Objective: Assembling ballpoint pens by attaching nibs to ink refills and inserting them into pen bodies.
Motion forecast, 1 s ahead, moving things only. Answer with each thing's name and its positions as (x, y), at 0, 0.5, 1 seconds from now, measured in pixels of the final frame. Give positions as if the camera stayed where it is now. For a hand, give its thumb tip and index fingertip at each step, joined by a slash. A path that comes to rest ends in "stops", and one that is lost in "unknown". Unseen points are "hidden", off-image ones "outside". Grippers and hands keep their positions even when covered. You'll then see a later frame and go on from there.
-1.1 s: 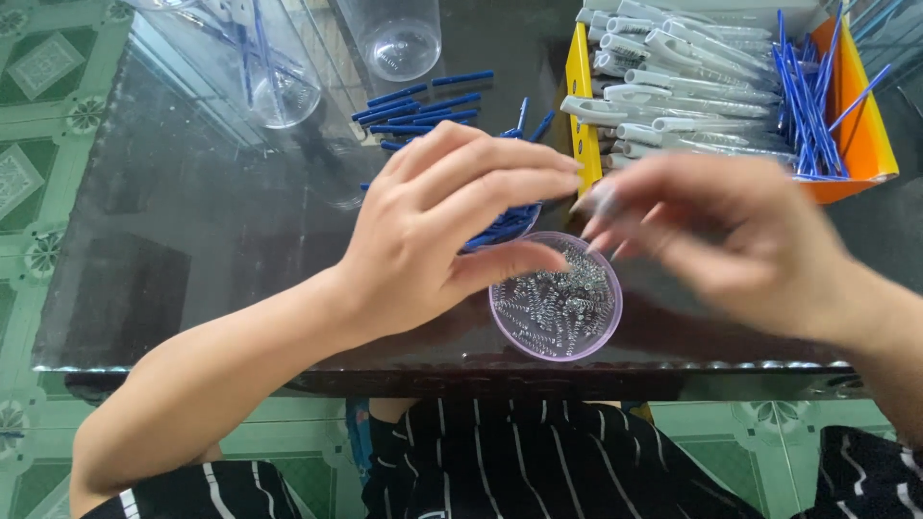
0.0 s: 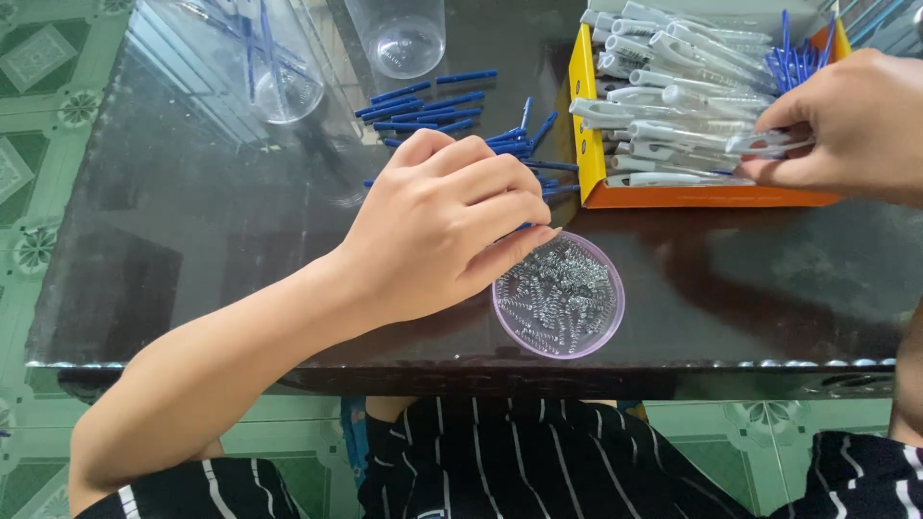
translucent white pen body: (767, 143) (777, 144) (791, 145)
right hand: (748, 166)/(788, 160) (767, 168)/(787, 153) (782, 187)/(775, 178)

